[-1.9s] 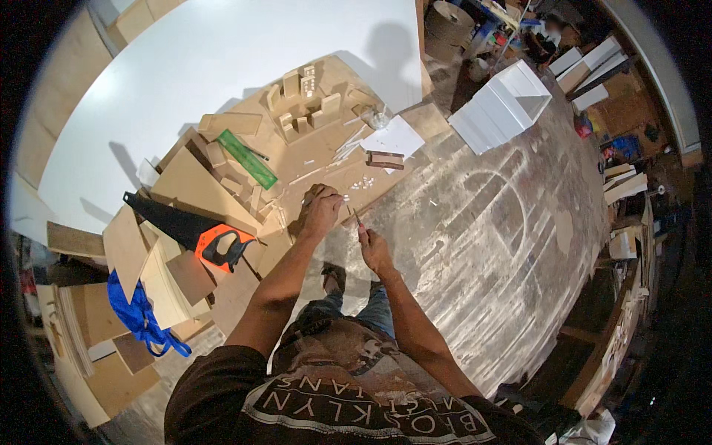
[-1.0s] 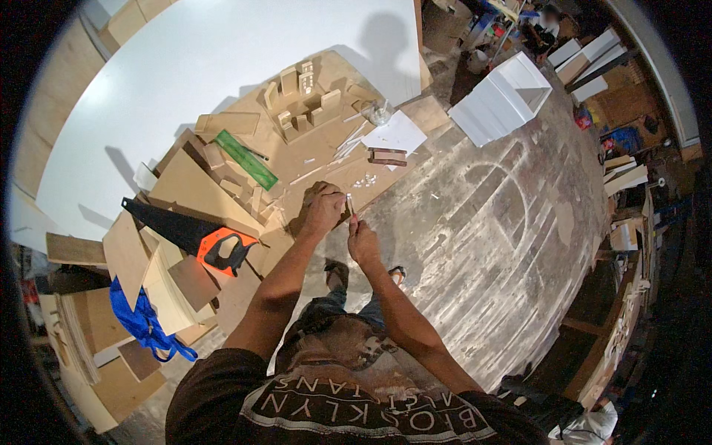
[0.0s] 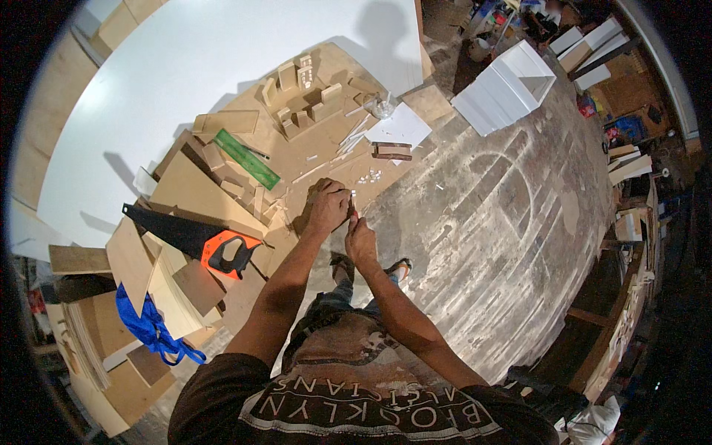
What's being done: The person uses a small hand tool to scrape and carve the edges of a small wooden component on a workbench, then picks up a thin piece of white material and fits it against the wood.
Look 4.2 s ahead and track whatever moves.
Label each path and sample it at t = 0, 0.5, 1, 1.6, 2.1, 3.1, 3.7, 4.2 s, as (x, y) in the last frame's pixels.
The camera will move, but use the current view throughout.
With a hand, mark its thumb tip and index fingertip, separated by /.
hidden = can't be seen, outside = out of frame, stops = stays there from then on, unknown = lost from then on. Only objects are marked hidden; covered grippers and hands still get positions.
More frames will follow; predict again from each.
red utility knife: (355, 215) (355, 214) (354, 214) (354, 209) (362, 213) (378, 232) (368, 230) (361, 217)
right hand: (351, 216)/(356, 223) (351, 216)/(357, 224) (352, 214)/(357, 224) (350, 213)/(358, 219) (359, 217)/(367, 218) (375, 232)/(380, 237) (364, 231)/(371, 235) (354, 223)/(362, 224)

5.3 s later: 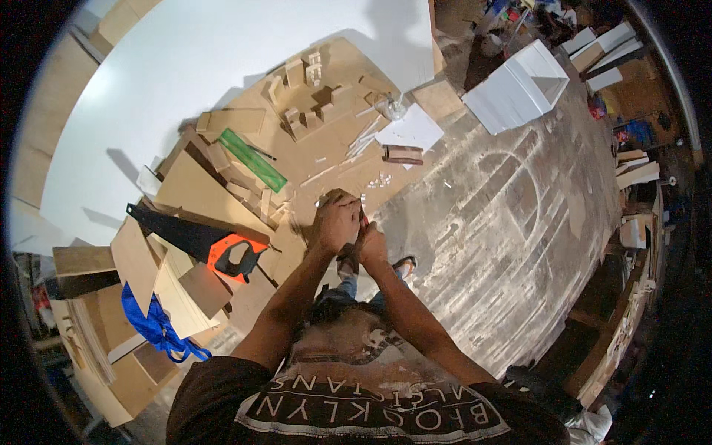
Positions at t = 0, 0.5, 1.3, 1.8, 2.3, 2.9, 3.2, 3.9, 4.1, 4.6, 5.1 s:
red utility knife: (365, 221) (368, 219) (380, 214) (400, 213) (397, 160) (315, 160) (323, 156) (323, 156) (323, 156) (321, 154) (332, 159)
left hand: (358, 207)/(358, 204) (351, 203)/(353, 196) (346, 200)/(346, 194) (337, 202)/(336, 200) (354, 201)/(350, 196) (362, 231)/(361, 233) (361, 241)/(363, 243) (333, 221)/(329, 222) (316, 231)/(311, 229) (321, 201)/(318, 193) (332, 217)/(328, 213)
right hand: (352, 235)/(368, 226) (362, 219)/(368, 227) (377, 205)/(375, 223) (399, 211)/(394, 223) (403, 171)/(401, 157) (325, 153)/(313, 149) (362, 156)/(352, 153) (615, 331)/(635, 334) (611, 317)/(610, 336) (344, 154)/(336, 143) (345, 170)/(339, 161)

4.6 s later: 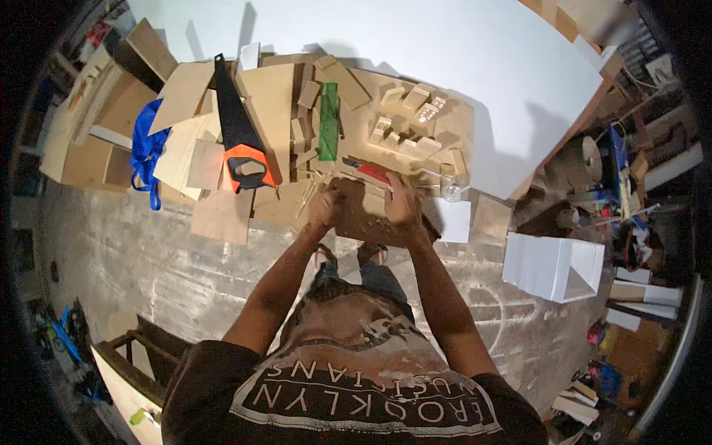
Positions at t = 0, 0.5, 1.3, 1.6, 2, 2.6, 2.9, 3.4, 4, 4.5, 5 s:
red utility knife: (373, 171) (376, 182) (353, 234) (352, 232) (347, 239) (344, 236) (344, 236) (344, 233) (342, 237) (342, 237) (350, 238)
left hand: (339, 201)/(343, 193) (334, 218)/(334, 213) (341, 221)/(344, 215) (344, 222)/(347, 217) (337, 218)/(341, 214) (334, 220)/(340, 209) stops
right hand: (388, 188)/(390, 175) (376, 199)/(379, 189) (349, 248)/(353, 236) (348, 246)/(352, 235) (347, 253)/(350, 240) (340, 248)/(344, 242) (341, 244)/(343, 245) (339, 249)/(342, 240) (335, 243)/(341, 246) (335, 243)/(341, 245) (344, 247)/(350, 245)

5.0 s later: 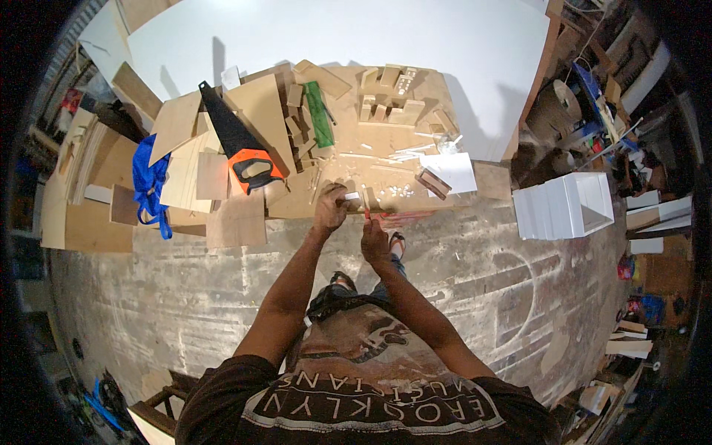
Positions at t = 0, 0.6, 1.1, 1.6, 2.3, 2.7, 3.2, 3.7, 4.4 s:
red utility knife: (367, 214) (385, 220) (371, 208) (366, 210) (376, 212) (357, 217) (365, 157) (371, 145) (371, 145)
small flat white strip: (352, 197) (353, 194) hidden hidden (353, 192) (327, 190) (326, 176) stops
left hand: (348, 202)/(348, 188) (350, 198)/(351, 188) (355, 196)/(356, 190) (354, 196)/(355, 192) (350, 197)/(351, 189) (331, 184)/(333, 182) (420, 241)/(433, 225) (650, 309)/(662, 314) (360, 192)/(359, 183)
right hand: (364, 224)/(369, 223) (384, 240)/(385, 224) (371, 225)/(371, 217) (365, 224)/(365, 219) (374, 230)/(373, 219) (363, 231)/(367, 221) (376, 171)/(377, 154) (391, 160)/(389, 144) (484, 172)/(484, 165)

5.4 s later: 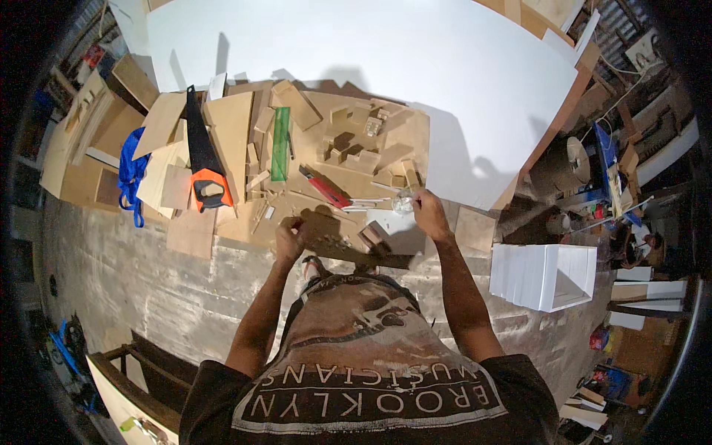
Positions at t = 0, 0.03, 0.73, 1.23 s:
thin white-tipped stick: (407, 199) (407, 200) (386, 218) (376, 218)
left hand: (305, 226)/(304, 220) (306, 225)/(305, 219) (353, 212)/(357, 203) (351, 215)/(352, 203)
right hand: (415, 201)/(417, 197) (414, 201)/(417, 197) (400, 229)/(401, 221) (393, 228)/(392, 221)

